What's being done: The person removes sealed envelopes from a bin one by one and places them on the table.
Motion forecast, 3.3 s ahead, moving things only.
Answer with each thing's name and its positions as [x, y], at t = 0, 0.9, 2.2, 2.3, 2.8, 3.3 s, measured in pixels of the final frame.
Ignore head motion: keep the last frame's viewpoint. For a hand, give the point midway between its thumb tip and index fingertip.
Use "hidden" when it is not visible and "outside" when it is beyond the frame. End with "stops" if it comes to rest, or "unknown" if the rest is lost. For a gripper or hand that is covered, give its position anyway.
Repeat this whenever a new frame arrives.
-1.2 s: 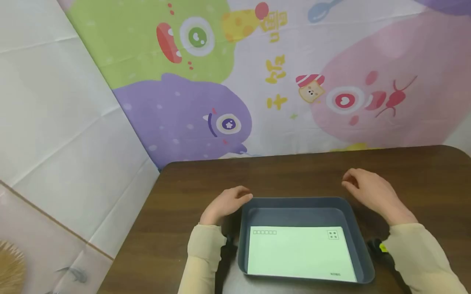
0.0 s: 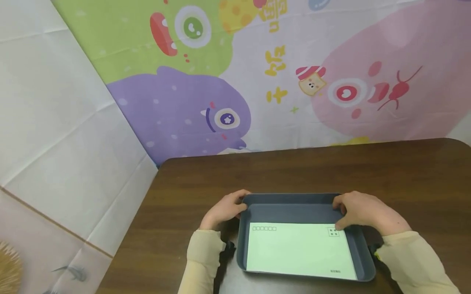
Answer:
pale green envelope: [299, 249] [300, 244] [303, 224] [301, 221] [305, 212] [303, 207]
right hand: [326, 216] [331, 224] [333, 205] [332, 201] [331, 188] [329, 187]

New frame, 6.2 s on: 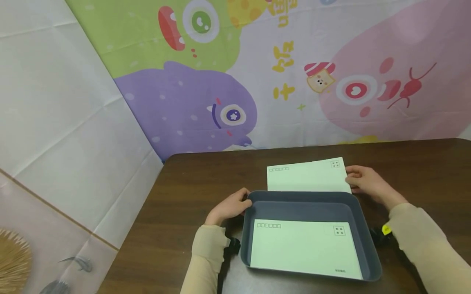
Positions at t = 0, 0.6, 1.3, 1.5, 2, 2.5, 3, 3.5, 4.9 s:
right hand: [336, 173] [331, 179] [329, 181] [329, 181] [329, 180] [333, 180] [329, 196] [318, 221] [325, 224]

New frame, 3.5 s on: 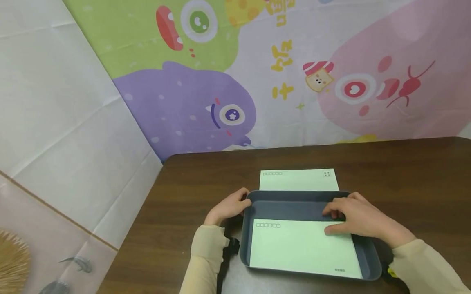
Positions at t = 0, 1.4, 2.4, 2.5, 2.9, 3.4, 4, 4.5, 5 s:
pale green envelope: [304, 247] [304, 242] [305, 229] [304, 227] [305, 217] [304, 213] [299, 213] [300, 199] [312, 184]
right hand: [317, 220] [324, 223] [326, 208] [326, 206] [326, 197] [330, 191] [326, 195] [333, 188] [341, 176]

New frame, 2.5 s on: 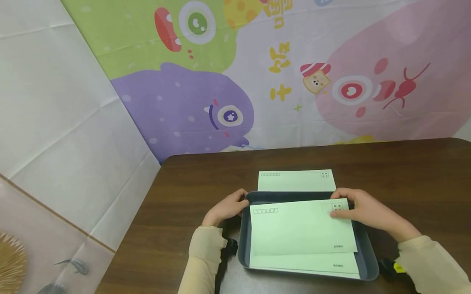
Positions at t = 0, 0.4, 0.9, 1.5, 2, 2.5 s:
pale green envelope: [302, 228] [303, 218] [301, 214] [297, 214] [298, 199] [309, 185]
right hand: [324, 207] [324, 197] [328, 192] [323, 195] [330, 189] [339, 177]

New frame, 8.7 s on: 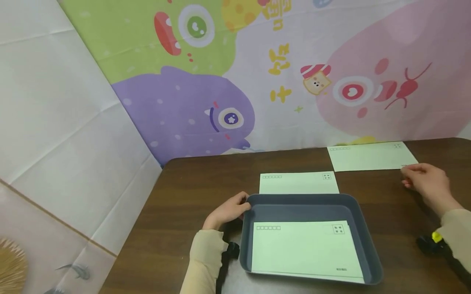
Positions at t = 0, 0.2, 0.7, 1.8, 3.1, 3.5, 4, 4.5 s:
right hand: [393, 166] [390, 169] [355, 185] [329, 228] [336, 230] [337, 229] [339, 228] [344, 236]

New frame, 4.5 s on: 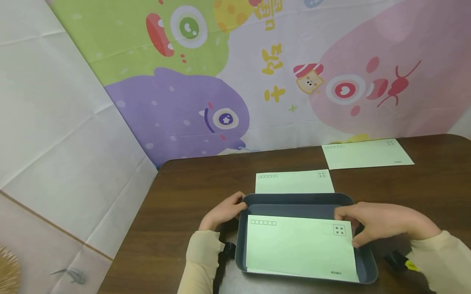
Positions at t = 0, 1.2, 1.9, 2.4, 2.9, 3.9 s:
pale green envelope: [301, 247] [301, 234] [305, 226] [312, 218] [312, 214] [319, 197]
right hand: [339, 233] [334, 210] [334, 200] [338, 196] [334, 190] [343, 176]

